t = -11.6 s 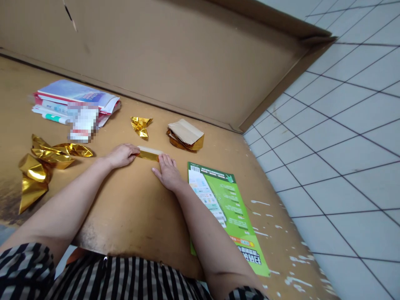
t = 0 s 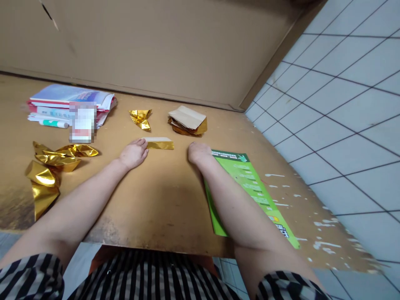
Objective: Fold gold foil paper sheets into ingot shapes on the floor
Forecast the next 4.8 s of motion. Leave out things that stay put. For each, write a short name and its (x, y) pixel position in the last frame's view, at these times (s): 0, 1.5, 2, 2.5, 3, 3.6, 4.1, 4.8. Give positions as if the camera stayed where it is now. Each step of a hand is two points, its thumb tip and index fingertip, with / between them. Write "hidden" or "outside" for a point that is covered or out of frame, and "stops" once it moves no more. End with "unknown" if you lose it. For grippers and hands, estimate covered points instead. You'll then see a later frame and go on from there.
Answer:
green and black workbook: (241, 189) (269, 176) (277, 157) (249, 172) (235, 184) (239, 177) stops
left hand: (147, 149)/(149, 147) (147, 150)/(147, 148) (147, 150)/(148, 148) (146, 150)/(148, 148) (147, 150)/(147, 147) (147, 150)/(150, 146) (147, 150)/(149, 146) (156, 157)/(157, 148)
right hand: (185, 153)/(186, 148) (293, 123)/(286, 109) (315, 82)/(301, 72) (283, 128)/(283, 115) (253, 153)/(250, 147) (169, 145)/(162, 144) (158, 157)/(153, 150) (155, 159)/(153, 146)

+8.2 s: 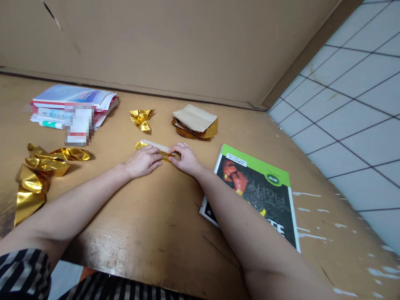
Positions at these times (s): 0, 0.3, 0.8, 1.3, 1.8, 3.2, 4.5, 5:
right hand: (168, 157)/(165, 155) (172, 161)/(165, 153) (172, 160)/(166, 159) (168, 153)/(166, 156) (168, 152)/(169, 154) (169, 156)/(160, 153) (171, 153)/(170, 153) (175, 152)/(171, 153)

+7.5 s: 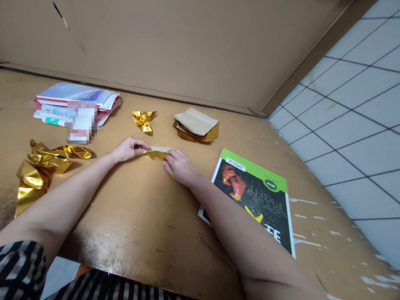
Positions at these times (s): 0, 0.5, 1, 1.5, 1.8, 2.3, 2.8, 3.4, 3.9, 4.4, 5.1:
left hand: (147, 152)/(150, 150) (149, 151)/(153, 148) (149, 152)/(152, 145) (144, 146)/(147, 143) (145, 148)/(149, 150) (149, 154)/(149, 151) (151, 155)/(149, 151) (152, 154)/(150, 156) (150, 157)/(150, 160) (144, 158)/(151, 160) (140, 160)/(151, 162)
right hand: (162, 161)/(162, 162) (155, 170)/(149, 156) (150, 173)/(149, 156) (150, 173)/(149, 156) (150, 173)/(149, 157) (172, 154)/(166, 151) (166, 156)/(165, 154) (167, 157)/(165, 155) (167, 159)/(165, 159) (167, 163)/(165, 158) (166, 173)/(163, 162)

